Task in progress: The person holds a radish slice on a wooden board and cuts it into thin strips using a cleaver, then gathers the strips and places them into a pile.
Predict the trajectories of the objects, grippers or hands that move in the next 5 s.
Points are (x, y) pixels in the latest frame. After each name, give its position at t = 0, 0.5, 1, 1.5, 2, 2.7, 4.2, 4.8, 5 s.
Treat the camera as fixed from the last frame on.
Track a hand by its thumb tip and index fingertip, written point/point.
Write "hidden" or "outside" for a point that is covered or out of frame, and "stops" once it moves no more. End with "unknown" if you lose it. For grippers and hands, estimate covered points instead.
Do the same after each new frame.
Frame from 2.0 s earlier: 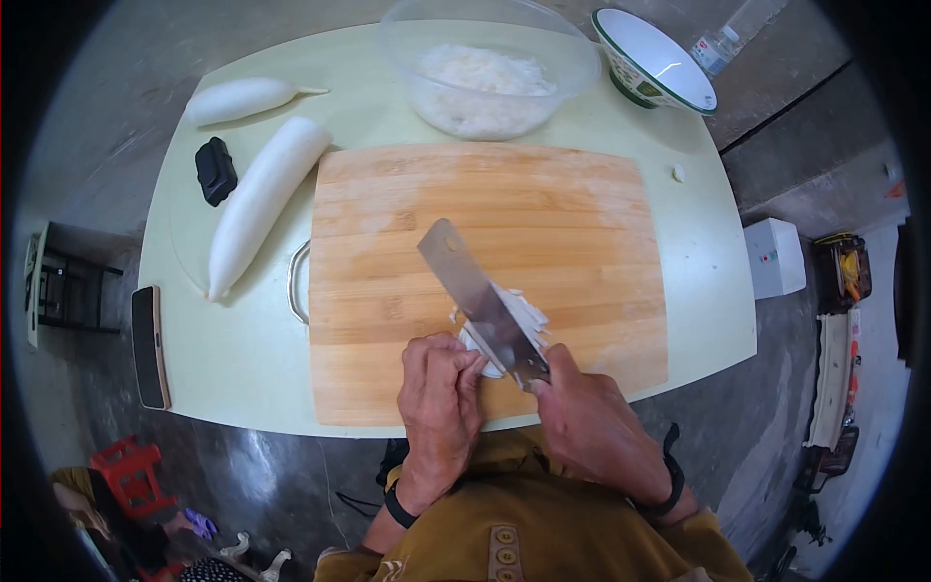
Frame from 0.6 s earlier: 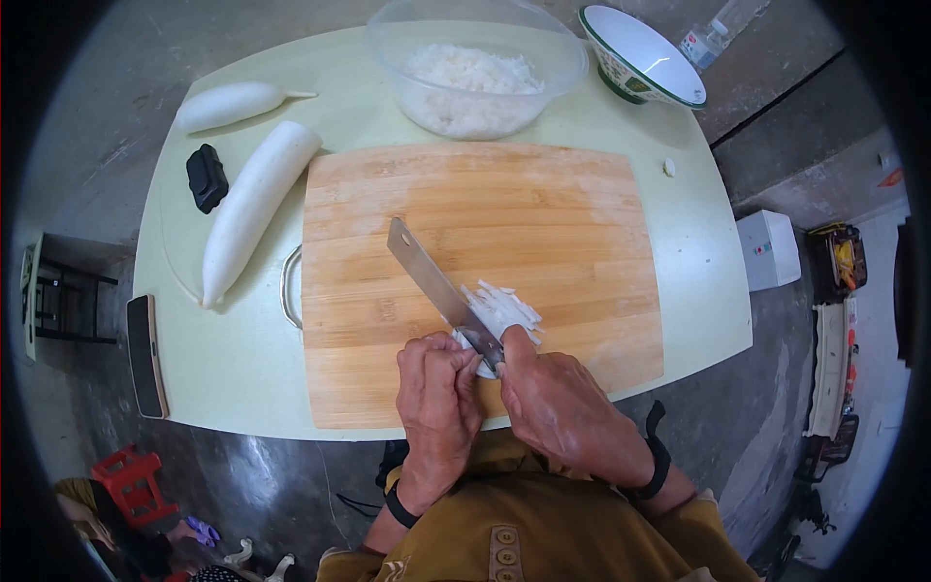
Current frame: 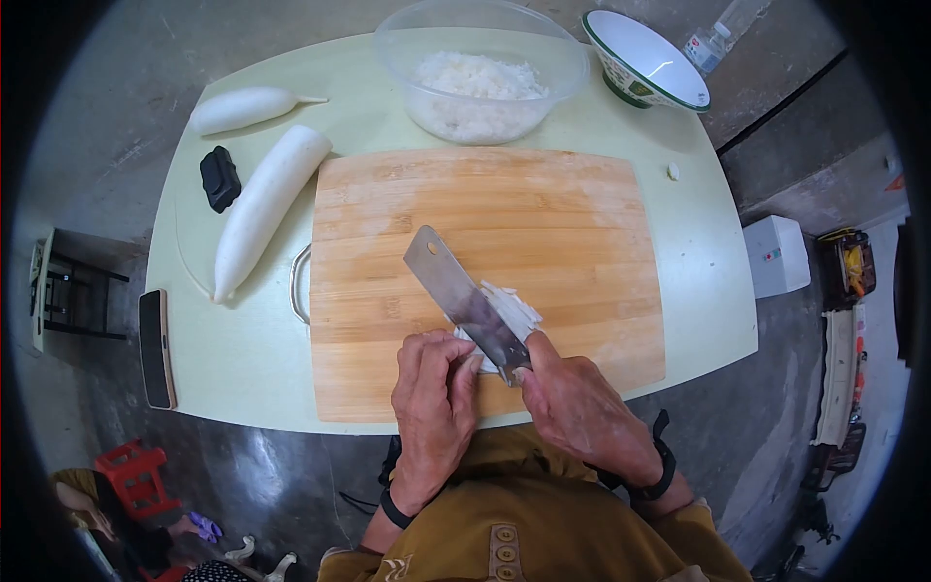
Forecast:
steel cleaver with black handle: (465, 303) (471, 305) (480, 302) (486, 303) (488, 302) (492, 307) (485, 311) (484, 312) (478, 305)
left hand: (469, 359)/(464, 346) (476, 357)/(466, 345) (477, 347)/(470, 337) (464, 356)/(461, 332) (462, 354)/(457, 329) (466, 367)/(455, 337) (473, 385)/(464, 368) (471, 349)/(468, 343) (470, 351)/(467, 345)
right hand: (522, 380)/(534, 362) (525, 397)/(536, 367) (544, 394)/(545, 357) (551, 389)/(556, 361) (552, 392)/(558, 367) (554, 397)/(557, 367) (552, 399)/(558, 371) (548, 399)/(551, 370) (548, 400)/(547, 368)

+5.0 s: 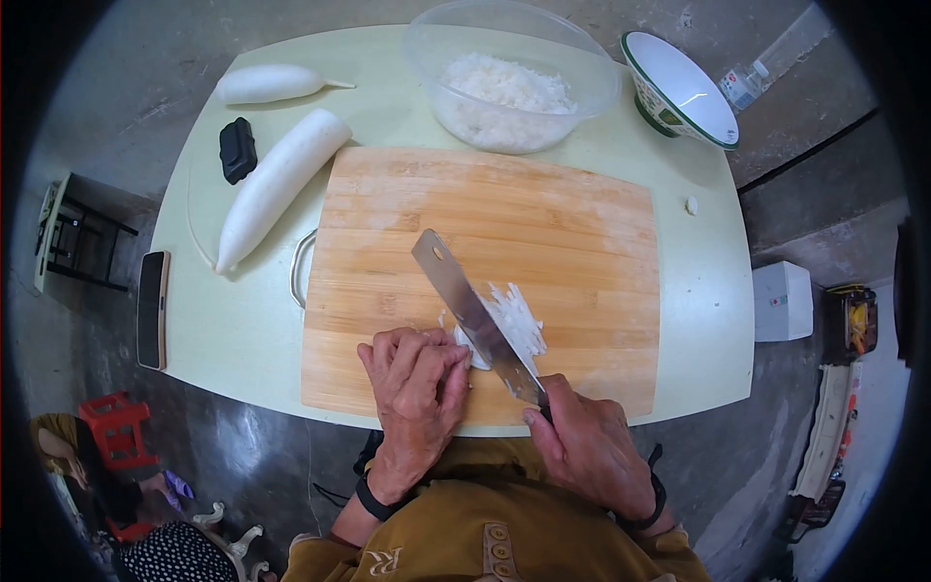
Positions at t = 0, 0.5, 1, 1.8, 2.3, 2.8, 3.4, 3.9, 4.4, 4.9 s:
steel cleaver with black handle: (474, 314) (466, 315) (489, 344) (457, 302) (462, 300) (493, 344) (475, 303) (474, 305) (491, 341) (464, 297)
right hand: (529, 419)/(534, 387) (521, 420)/(527, 394) (540, 438)/(556, 421) (504, 395)/(524, 383) (515, 403)/(531, 388) (542, 434)/(560, 418) (516, 400)/(534, 382) (515, 411)/(534, 381) (537, 437)/(557, 419) (506, 390)/(524, 376)

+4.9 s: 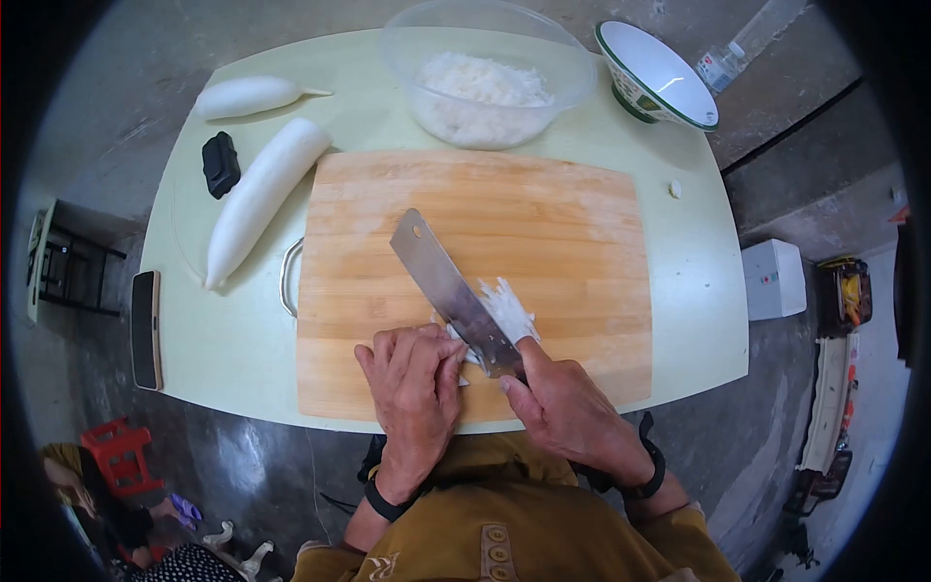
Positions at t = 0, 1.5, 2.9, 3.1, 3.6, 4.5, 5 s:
right hand: (502, 384)/(520, 369) (516, 400)/(533, 376) (510, 395)/(525, 371) (508, 396)/(523, 373) (514, 402)/(531, 384) (495, 383)/(515, 371) (505, 398)/(523, 376)

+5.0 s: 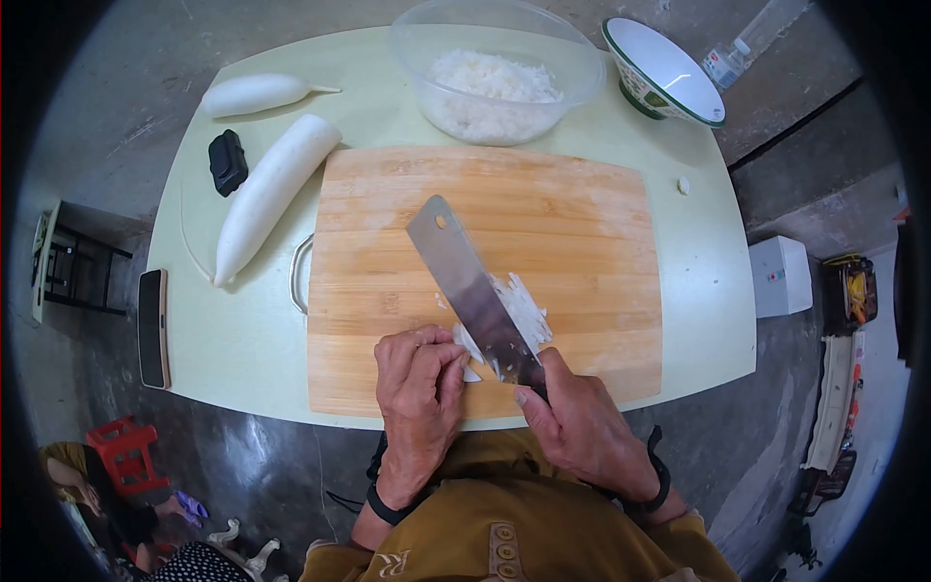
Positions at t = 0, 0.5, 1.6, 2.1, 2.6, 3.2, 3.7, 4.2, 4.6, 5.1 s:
steel cleaver with black handle: (471, 291) (467, 296) (447, 298) (427, 280) (476, 259) (453, 322) (444, 333) (448, 346) (412, 308) (434, 327)
white radish slice: (467, 348) (467, 351) (465, 362) (467, 364) (447, 357) (454, 364) stops
left hand: (456, 354)/(454, 348) (461, 358)/(463, 349) (449, 357)/(447, 348) (451, 355)/(450, 345) (475, 374)/(473, 349) (447, 376)/(440, 369) (456, 370)/(444, 370) stops
right hand: (518, 394)/(536, 371) (511, 397)/(530, 380) (503, 390)/(522, 377) (484, 372)/(500, 353) (513, 366)/(515, 338) (515, 412)/(530, 391) (512, 421)/(529, 407) (517, 432)/(532, 421) (486, 402)/(496, 382) (502, 415)/(520, 399)

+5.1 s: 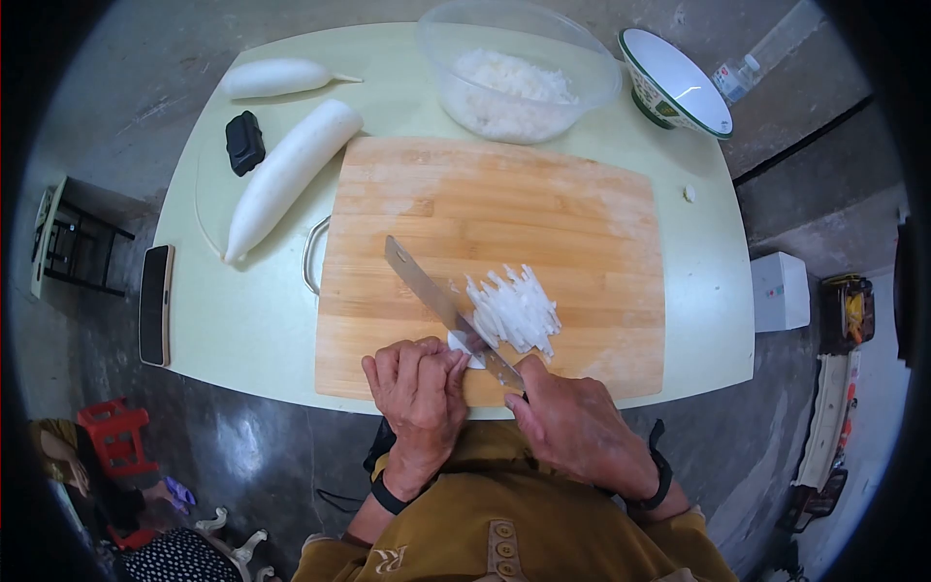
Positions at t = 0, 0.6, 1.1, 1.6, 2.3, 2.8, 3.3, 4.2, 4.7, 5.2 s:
steel cleaver with black handle: (448, 311) (430, 298) (446, 302) (444, 320) (443, 303) (435, 304) (440, 292) (438, 283) (448, 310) (434, 288)
right hand: (511, 401)/(530, 386) (491, 391)/(509, 376) (504, 393)/(523, 378) (505, 417)/(521, 398) (499, 395)/(518, 379) (493, 400)/(508, 380) (497, 390)/(514, 374) (488, 379)/(506, 364) (505, 405)/(524, 390) (487, 378)/(506, 363)

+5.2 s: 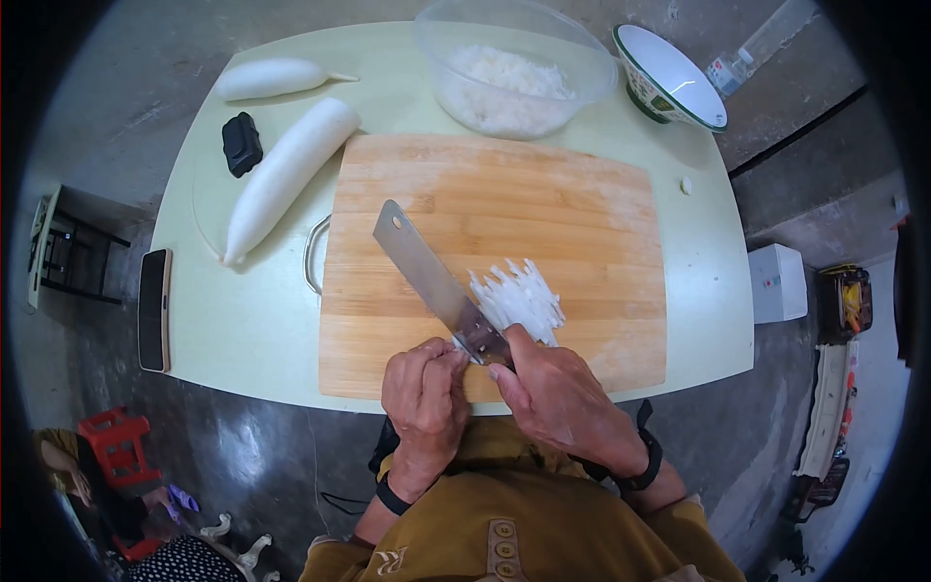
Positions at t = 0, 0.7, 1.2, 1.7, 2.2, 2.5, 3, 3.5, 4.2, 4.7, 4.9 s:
steel cleaver with black handle: (438, 284) (441, 295) (446, 306) (447, 269) (426, 347) (479, 294) (515, 267) (621, 234) (577, 250) (485, 279) (483, 283)
pile of thin radish strips: (519, 300) (519, 300) (519, 300) (519, 300) (519, 300) (519, 300) (519, 305) (518, 310) (510, 306) (502, 321) (505, 322)
left hand: (457, 355)/(455, 354) (453, 360)/(453, 356) (455, 358)/(453, 356) (462, 356)/(459, 350) (439, 375)/(440, 337) (383, 353)/(470, 292) (439, 317)/(491, 284) (491, 333)/(491, 273) (475, 373)/(489, 327) (475, 363)/(486, 319) (482, 373)/(490, 315)
right hand: (494, 373)/(512, 357) (498, 388)/(517, 370) (507, 396)/(524, 379) (509, 373)/(523, 355) (552, 396)/(545, 362) (553, 417)/(540, 372) (567, 354)/(557, 354) (647, 315)/(625, 311) (611, 332)/(624, 321) (565, 337)/(572, 322) (566, 326)/(573, 311)

